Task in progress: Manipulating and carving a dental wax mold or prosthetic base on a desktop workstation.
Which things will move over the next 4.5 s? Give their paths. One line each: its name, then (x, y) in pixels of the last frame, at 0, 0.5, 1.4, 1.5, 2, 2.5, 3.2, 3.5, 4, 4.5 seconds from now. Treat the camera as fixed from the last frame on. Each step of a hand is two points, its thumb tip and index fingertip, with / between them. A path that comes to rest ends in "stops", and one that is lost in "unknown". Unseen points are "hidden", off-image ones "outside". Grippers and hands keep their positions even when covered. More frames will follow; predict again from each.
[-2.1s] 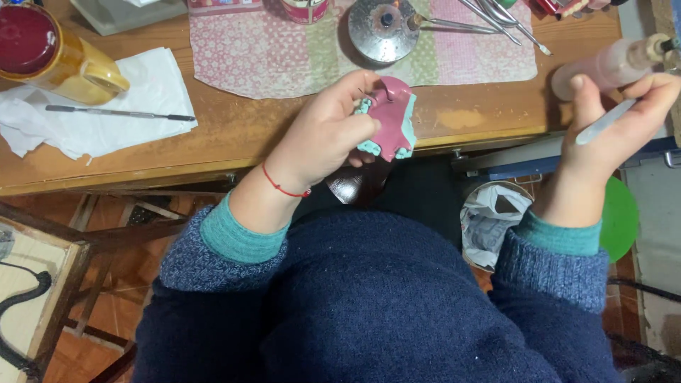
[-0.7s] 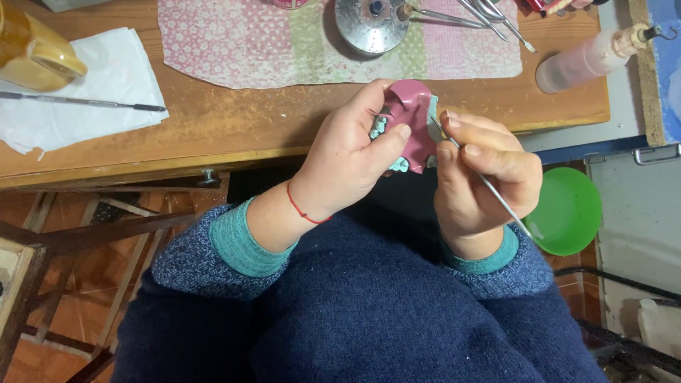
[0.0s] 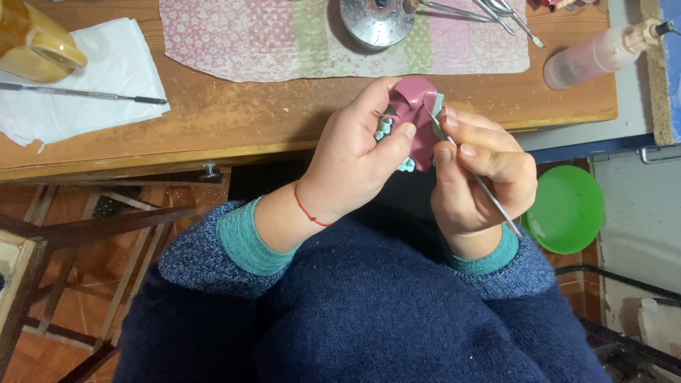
teal dental cast with pink wax: (413, 122) (409, 119) (401, 116) (401, 115) (401, 114) (395, 111) stops
metal wax carving tool: (471, 171) (465, 173) (455, 177) (455, 178) (460, 177) (456, 177) (454, 185) (454, 190) (470, 193) (589, 187)
left hand: (411, 127)/(422, 98) (406, 120)/(415, 85) (399, 118)/(407, 85) (397, 116)/(407, 84) (399, 116)/(408, 85) (397, 113)/(395, 83) (384, 105)/(389, 77) (381, 111)/(389, 79) (385, 112)/(389, 83) (387, 114)/(401, 78)
right hand: (439, 143)/(472, 150) (442, 142)/(468, 153) (423, 142)/(453, 158) (421, 141)/(451, 159) (415, 142)/(446, 156) (418, 142)/(446, 157) (422, 158)/(451, 171) (422, 166)/(451, 177) (437, 177)/(466, 178) (580, 164)/(592, 145)

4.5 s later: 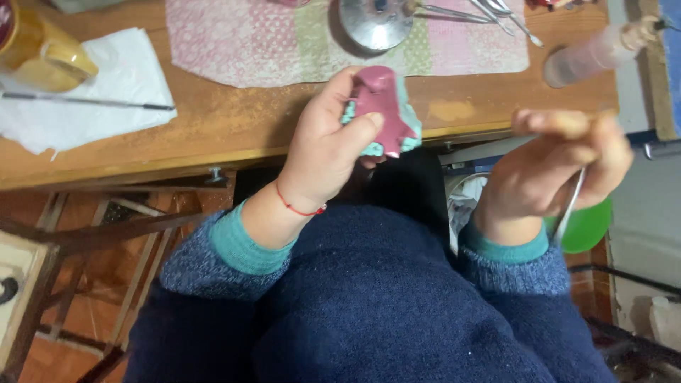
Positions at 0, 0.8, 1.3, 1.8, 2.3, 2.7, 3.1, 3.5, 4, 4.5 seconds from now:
teal dental cast with pink wax: (381, 112) (373, 105) (366, 113) (369, 105) (392, 110) (406, 123) (405, 131) (410, 118) stops
metal wax carving tool: (579, 179) (496, 151) (473, 158) (491, 161) (599, 90) (566, 151) (534, 159) (499, 177) (472, 169) (472, 170)
plastic squeeze bottle torch: (598, 54) (456, 127) (425, 135) (444, 139) (588, 50) (595, 50) stops
left hand: (378, 117)/(390, 82) (353, 69)/(379, 66) (352, 58)/(383, 91) (357, 50)/(382, 89) (389, 114)/(404, 86) (419, 114)/(418, 99) (417, 121)/(418, 107) (409, 121)/(410, 90) (415, 123)/(414, 89) (414, 124)/(410, 95)
right hand: (568, 156)/(579, 138) (441, 154)/(493, 139) (409, 162)/(464, 161) (435, 166)/(481, 157) (559, 71)/(599, 85) (587, 169)/(558, 120) (543, 169)/(516, 125) (477, 147)/(489, 128) (434, 136)/(466, 143) (435, 136)/(465, 143)

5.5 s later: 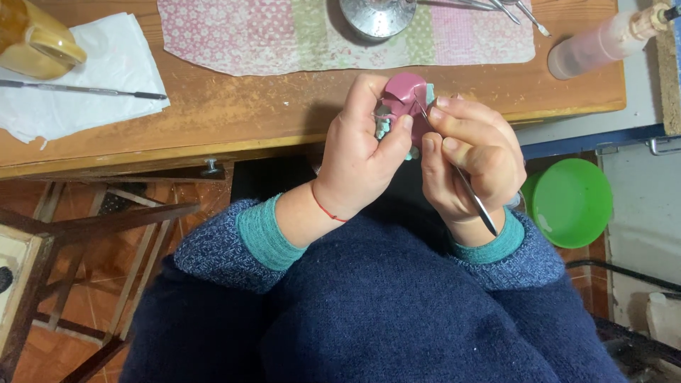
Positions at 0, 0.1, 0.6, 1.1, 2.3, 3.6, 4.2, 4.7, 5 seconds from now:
metal wax carving tool: (455, 166) (455, 166) (450, 169) (449, 169) (451, 175) (452, 178) (460, 177) stops
right hand: (427, 127)/(455, 148) (427, 127)/(455, 147) (422, 130)/(448, 150) stops

